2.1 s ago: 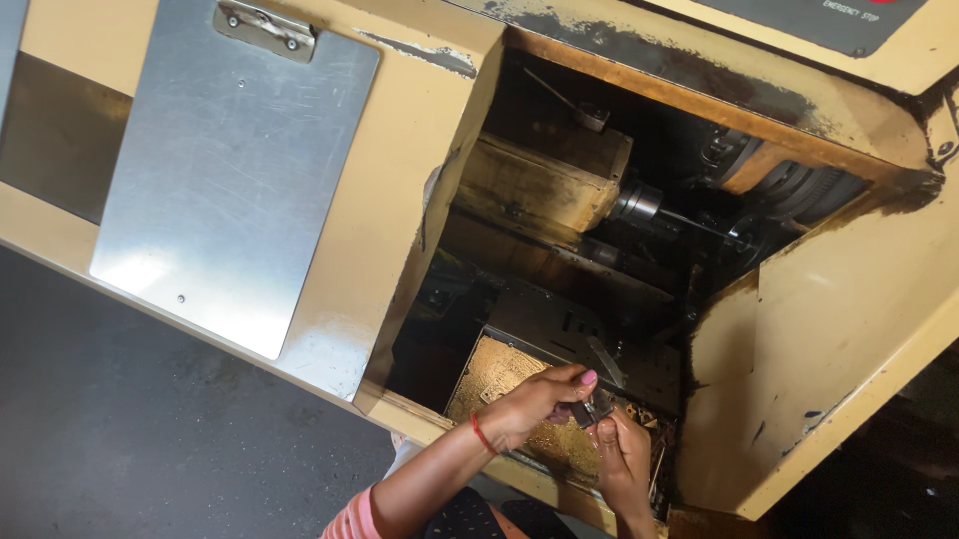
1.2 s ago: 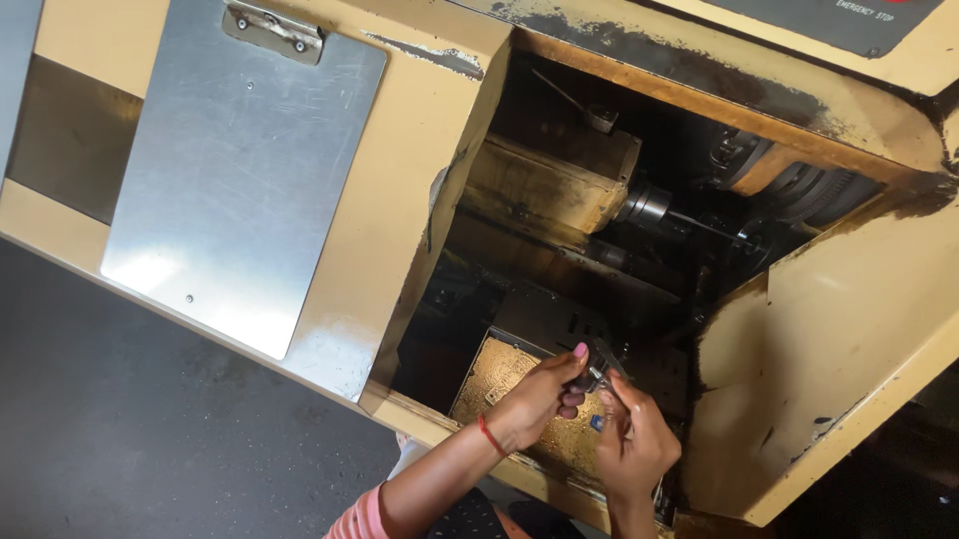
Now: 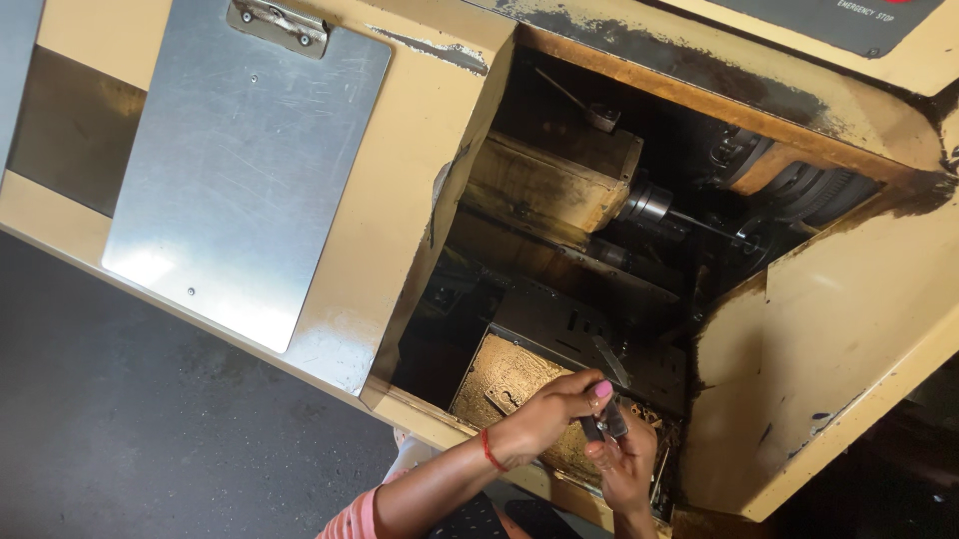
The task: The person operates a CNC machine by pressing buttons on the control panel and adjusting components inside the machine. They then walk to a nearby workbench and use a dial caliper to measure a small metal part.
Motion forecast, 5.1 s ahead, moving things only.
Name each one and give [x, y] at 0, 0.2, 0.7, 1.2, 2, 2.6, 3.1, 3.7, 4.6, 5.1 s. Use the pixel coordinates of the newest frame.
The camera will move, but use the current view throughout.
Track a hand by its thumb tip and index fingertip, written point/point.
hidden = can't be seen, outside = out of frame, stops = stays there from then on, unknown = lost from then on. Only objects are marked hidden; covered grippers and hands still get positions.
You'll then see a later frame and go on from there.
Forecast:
slender machined metal pin: [604, 428] [600, 430] [567, 415] [546, 402] [519, 385] [423, 372] hidden hidden hidden hidden
small dark metal gauge plate: [602, 421] [601, 422] [570, 417] [515, 391] [512, 361] [512, 361] [512, 361] hidden hidden hidden
beige sliding cover with clipboards: [252, 184] [252, 184] [252, 184] [252, 184] [252, 184] [245, 180] [276, 185] [447, 256] [429, 287] [518, 302]
left hand: [606, 386]/[603, 409] [607, 386]/[602, 411] [593, 367]/[582, 396] [522, 357]/[510, 377] [483, 369]/[465, 353] [394, 447]/[380, 403] [289, 329]/[263, 296] [412, 368]/[387, 371] [493, 461]/[487, 455] outside
right hand: [593, 446]/[589, 428] [592, 447]/[588, 433] [563, 425]/[564, 404] [586, 406]/[599, 401] [514, 392]/[526, 362] [407, 395]/[400, 346] [451, 426]/[443, 375] outside outside outside

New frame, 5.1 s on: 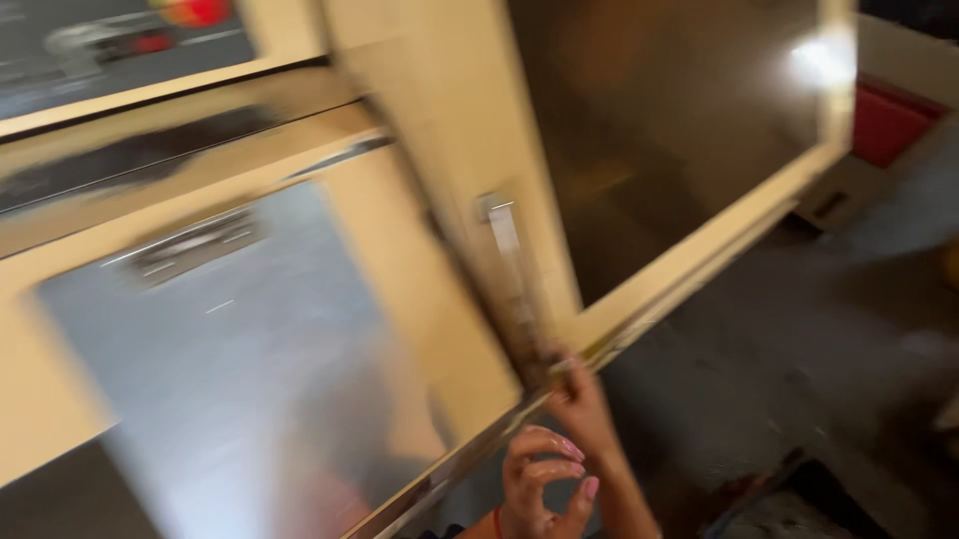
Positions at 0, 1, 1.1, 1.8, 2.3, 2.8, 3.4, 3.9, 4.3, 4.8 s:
slender machined metal pin: hidden [865, 241] [866, 229] [819, 112] [768, 59] outside outside outside outside outside
beige sliding door with window and handle: [644, 150] [617, 112] [617, 112] hidden hidden hidden hidden hidden hidden hidden
left hand: [593, 474]/[575, 467] [861, 237]/[861, 229] [862, 225]/[862, 217] [825, 106]/[825, 108] [782, 40]/[782, 38] outside outside outside outside outside
right hand: [546, 392]/[542, 355] [861, 250]/[850, 244] [867, 236]/[859, 236] [828, 117]/[809, 120] [762, 78]/[750, 81] outside/[678, 3] outside outside outside outside

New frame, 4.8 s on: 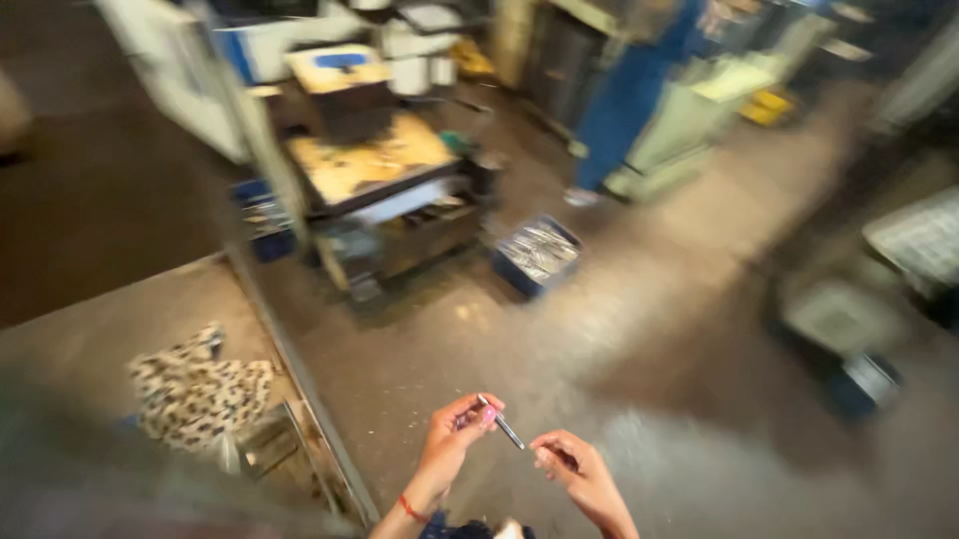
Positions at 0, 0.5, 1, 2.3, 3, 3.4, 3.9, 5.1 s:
slender machined metal pin: [503, 425] [338, 333] [262, 261] outside [104, 249] [233, 253] [188, 310] [183, 315]
leopard-print cloth: [199, 392] [199, 392] [199, 392] [199, 392] [199, 392] [283, 464] outside outside
left hand: [496, 408]/[503, 405] [321, 334]/[326, 329] [244, 262]/[249, 258] outside [119, 244]/[119, 261] [245, 248]/[248, 264] [198, 311]/[190, 330] [199, 315]/[191, 335]
right hand: [546, 451]/[539, 448] [387, 322]/[382, 326] [343, 230]/[339, 234] outside [84, 363]/[81, 410] [274, 455]/[282, 463] outside outside

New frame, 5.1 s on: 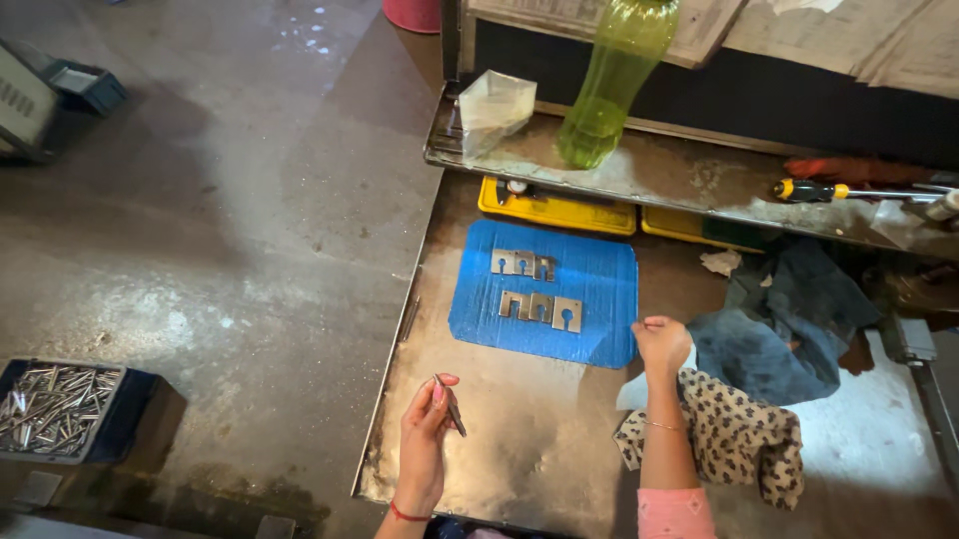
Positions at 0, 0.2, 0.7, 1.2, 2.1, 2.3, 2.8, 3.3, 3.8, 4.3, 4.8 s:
slender machined metal pin: [451, 409] [445, 409] [413, 424] [465, 433] [493, 427] [503, 426] [523, 424] [522, 425] [513, 425] stops
dial caliper: [527, 189] [527, 189] [527, 189] [539, 203] [615, 440] [633, 403] [601, 437] [596, 432] [583, 436] stops
left hand: [440, 388]/[457, 382] [434, 392]/[448, 384] [398, 410]/[411, 397] [448, 417]/[462, 407] [492, 424]/[490, 404] [503, 424]/[496, 397] [524, 429]/[518, 378] [521, 427]/[516, 373] [510, 428]/[506, 370] [505, 426]/[500, 367] [510, 432]/[493, 372]
right hand: [636, 321]/[649, 317] [602, 311]/[613, 304] [553, 225]/[559, 177] [541, 217]/[579, 232] [633, 461]/[648, 413] [653, 441]/[691, 429] [618, 475]/[636, 443] [615, 472]/[632, 435] [611, 482]/[626, 431] [604, 478]/[621, 441] [613, 485]/[628, 438]

